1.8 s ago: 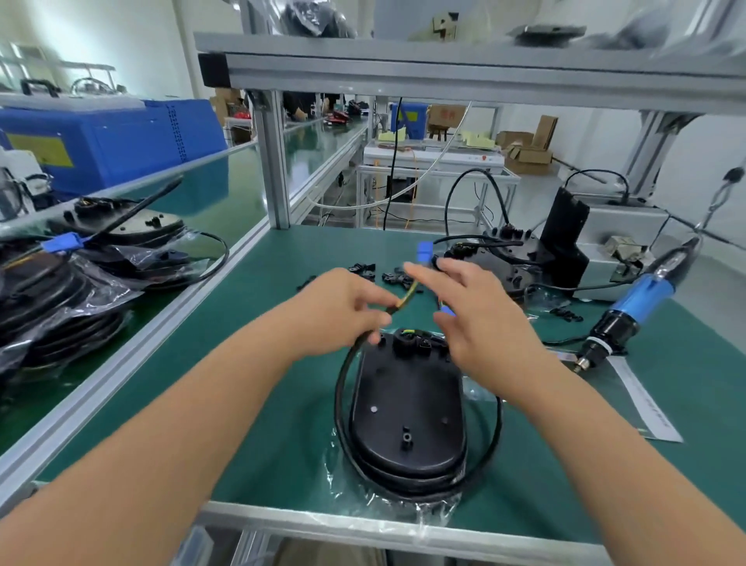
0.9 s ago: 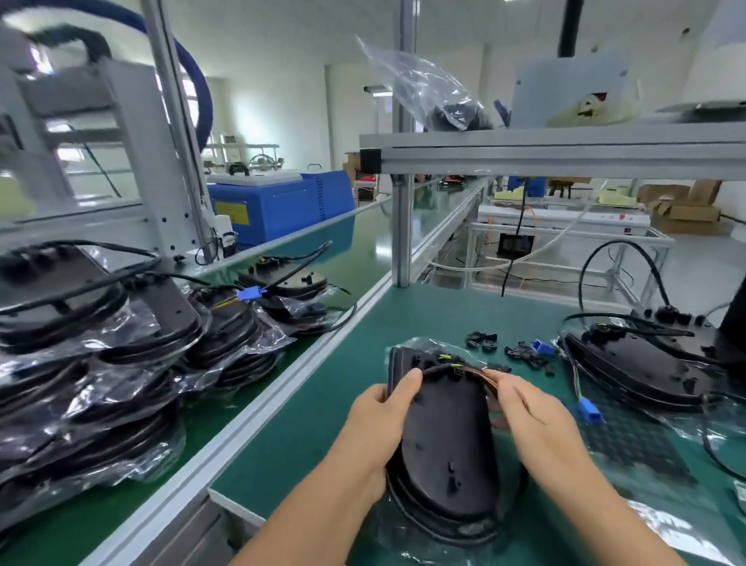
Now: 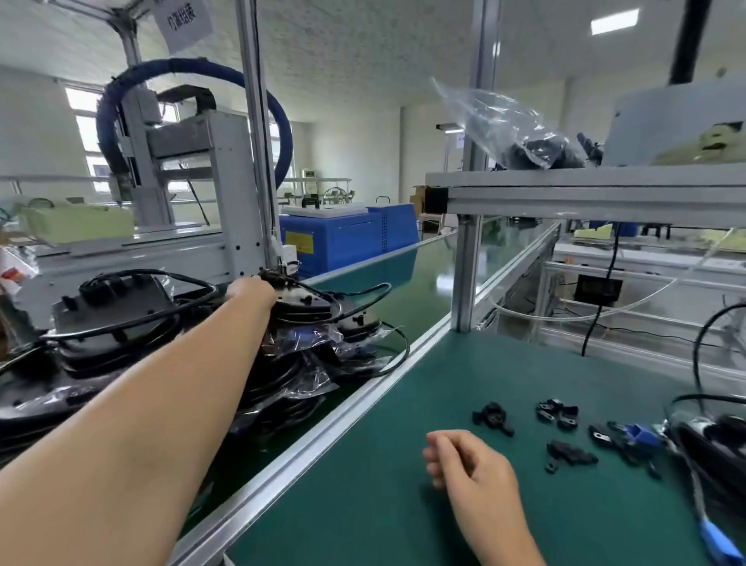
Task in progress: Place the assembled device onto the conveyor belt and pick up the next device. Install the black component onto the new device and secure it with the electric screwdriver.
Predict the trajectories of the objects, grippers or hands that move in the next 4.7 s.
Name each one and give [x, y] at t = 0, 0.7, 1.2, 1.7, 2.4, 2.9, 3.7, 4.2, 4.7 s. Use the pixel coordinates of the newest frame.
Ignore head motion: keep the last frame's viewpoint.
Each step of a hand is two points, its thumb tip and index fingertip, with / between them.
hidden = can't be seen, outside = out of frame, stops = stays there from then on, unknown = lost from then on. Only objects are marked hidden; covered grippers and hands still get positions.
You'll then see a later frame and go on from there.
black oval device with cable: [297, 303] [323, 313] hidden hidden [375, 328] [375, 328] hidden hidden hidden
black oval device with cable: [725, 449] [725, 449] [725, 449] outside outside outside outside outside outside
left hand: [262, 297]/[247, 280] [294, 272]/[263, 282] [715, 420]/[676, 446] outside/[717, 448] outside/[581, 563] [598, 544]/[554, 564] [558, 452]/[550, 448] [625, 492]/[629, 480] [730, 561]/outside
right hand: [438, 443]/[423, 449] [511, 435]/[491, 436] outside outside outside outside outside outside outside

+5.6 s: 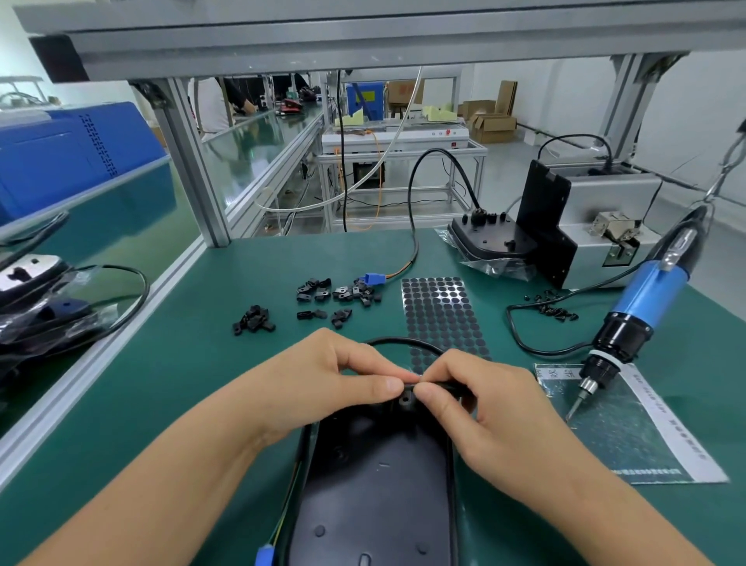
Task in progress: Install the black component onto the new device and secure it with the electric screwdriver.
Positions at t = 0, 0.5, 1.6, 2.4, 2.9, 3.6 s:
black oval device with cable: [373, 488] [393, 493] [388, 495] [401, 484] stops
blue and black electric screwdriver: [648, 295] [648, 295] [649, 298] [633, 298] [636, 292] [657, 290]
small black cable clamp: [408, 394] [407, 399] [408, 410] hidden hidden hidden
left hand: [404, 392]/[420, 379] [399, 389]/[392, 400] [455, 375]/[443, 377] [552, 308]/[554, 318] [530, 298]/[533, 301] [511, 287]/[522, 289]
right hand: [414, 389]/[421, 399] [415, 385]/[412, 390] [675, 291]/[652, 275] [659, 298]/[644, 300] [642, 289]/[622, 297] [666, 281]/[632, 279]

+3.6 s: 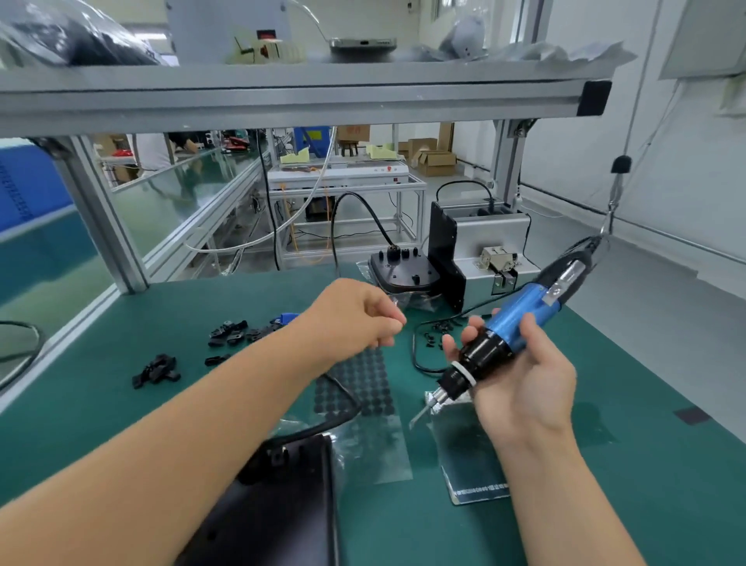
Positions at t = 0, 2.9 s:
left hand: [394, 324]/[403, 325] [231, 458]/[245, 420]

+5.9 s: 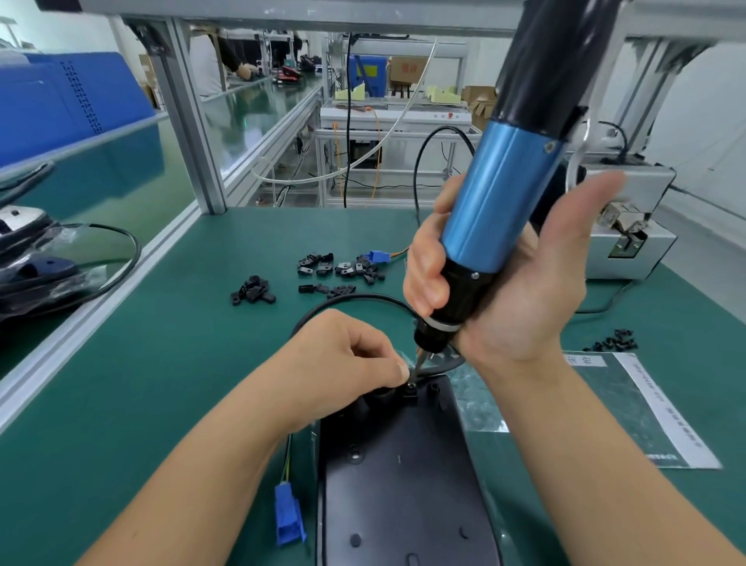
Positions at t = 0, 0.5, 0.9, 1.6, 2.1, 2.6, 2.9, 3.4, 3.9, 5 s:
black oval device with cable: [399, 481] [403, 482] [404, 479] [351, 473] [359, 476] stops
blue and black electric screwdriver: [501, 198] [472, 196] [492, 201] [628, 244] [657, 283] [646, 287] stops
clear sheet of black dot stickers: [476, 403] [476, 403] [476, 403] [476, 403] [453, 324] [472, 295] [466, 293] [431, 275] [416, 278] [428, 280]
black dot sticker: hidden hidden hidden hidden hidden hidden hidden [459, 314] [462, 320] [476, 322]
left hand: [412, 371]/[405, 381] [415, 369]/[408, 381] [410, 368]/[409, 376] [367, 355]/[372, 339] [439, 393]/[440, 334] [457, 288]/[416, 300] [449, 321]/[453, 321] [446, 320]/[470, 320] [465, 296]/[476, 330] [472, 323]/[488, 325]
right hand: [572, 173]/[429, 210] [544, 151]/[405, 217] [556, 165]/[421, 215] [697, 202]/[600, 240] [660, 267]/[675, 280] [465, 327]/[461, 304] [463, 329]/[463, 315] [464, 322]/[461, 313] [475, 325]/[469, 322] [484, 323]/[485, 322]

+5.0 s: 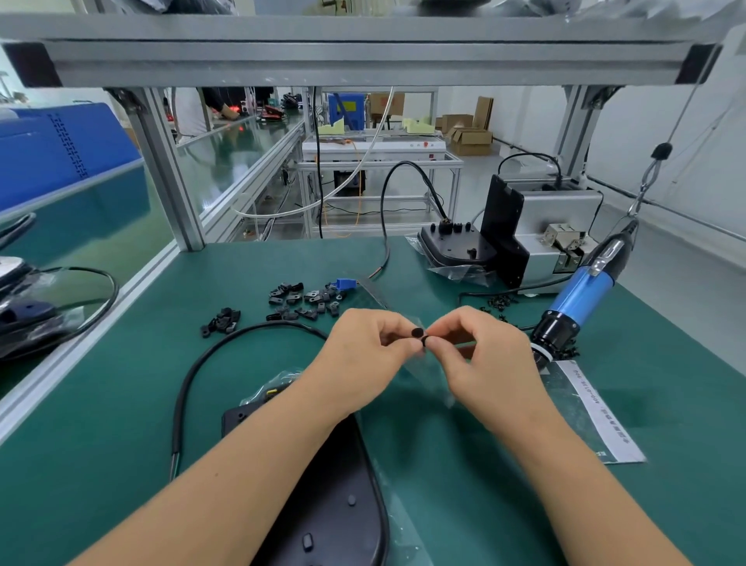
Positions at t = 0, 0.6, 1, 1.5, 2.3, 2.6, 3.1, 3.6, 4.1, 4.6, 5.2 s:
black oval device with cable: [317, 488] [317, 488] [317, 488] [317, 488] [321, 507] [322, 508] [324, 508] [319, 493] [274, 515] [304, 497] [185, 443]
clear sheet of black dot stickers: [382, 303] [364, 300] [405, 324] stops
small black cable clamp: hidden hidden hidden hidden hidden hidden hidden [299, 399] [299, 399] [298, 402] [218, 348]
black dot sticker: [424, 340] [421, 337] [408, 349] [251, 464] [254, 465] [254, 466] [253, 471] [256, 468] [256, 468] [251, 471] hidden
left hand: [417, 341]/[429, 342] [409, 316]/[413, 348] [392, 329]/[334, 351] [261, 353]/[273, 362] [275, 364]/[284, 377] [272, 363]/[279, 382] [272, 362]/[268, 386] [173, 400]/[165, 410] [194, 304]/[185, 295] [229, 442]/[211, 395] [169, 428]/[124, 384]
right hand: [427, 340]/[426, 340] [427, 339]/[427, 339] [408, 351]/[412, 360] [254, 450]/[252, 468] [256, 457]/[254, 471] [255, 456]/[253, 472] [244, 458]/[263, 440] [353, 351]/[367, 366] [405, 256]/[375, 267] [368, 422]/[391, 402] [254, 407]/[271, 378]

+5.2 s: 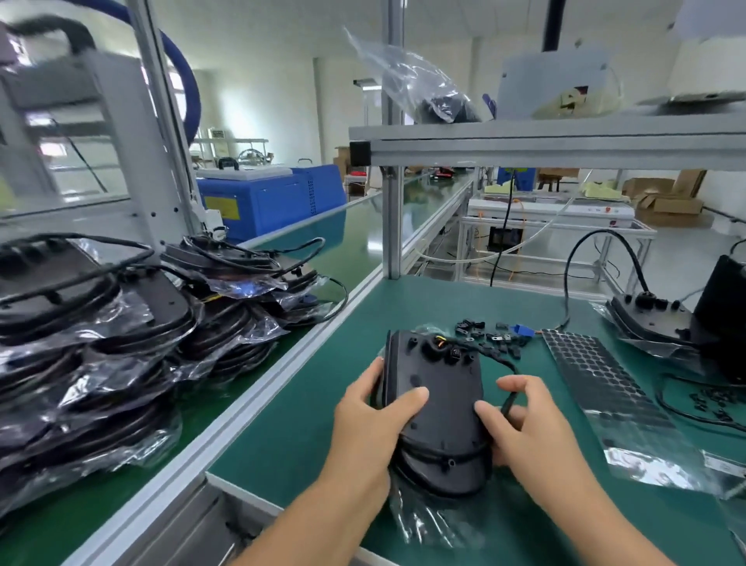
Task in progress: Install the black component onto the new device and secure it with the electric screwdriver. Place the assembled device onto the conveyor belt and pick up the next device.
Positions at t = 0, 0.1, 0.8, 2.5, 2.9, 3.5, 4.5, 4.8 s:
black oval device with cable: [437, 408] [409, 387] [195, 219] hidden hidden hidden hidden hidden
black oval device with cable: [653, 321] [653, 321] [653, 321] [653, 321] [667, 319] [604, 346] [556, 437] [622, 479]
small black cable clamp: [453, 354] [425, 336] hidden hidden hidden hidden hidden hidden
left hand: [427, 395]/[397, 358] [398, 367]/[362, 332] [162, 217]/[146, 219] [673, 305]/[636, 316] [682, 318]/[673, 325] [624, 348]/[602, 351] [515, 263]/[519, 253] [702, 451]/[674, 433]
right hand: [476, 405]/[492, 387] [444, 383]/[463, 353] [422, 349]/[418, 338] [731, 347]/[733, 332] [740, 347]/[732, 332] [708, 331]/[683, 333] [603, 405]/[602, 419] [713, 369]/[667, 369]

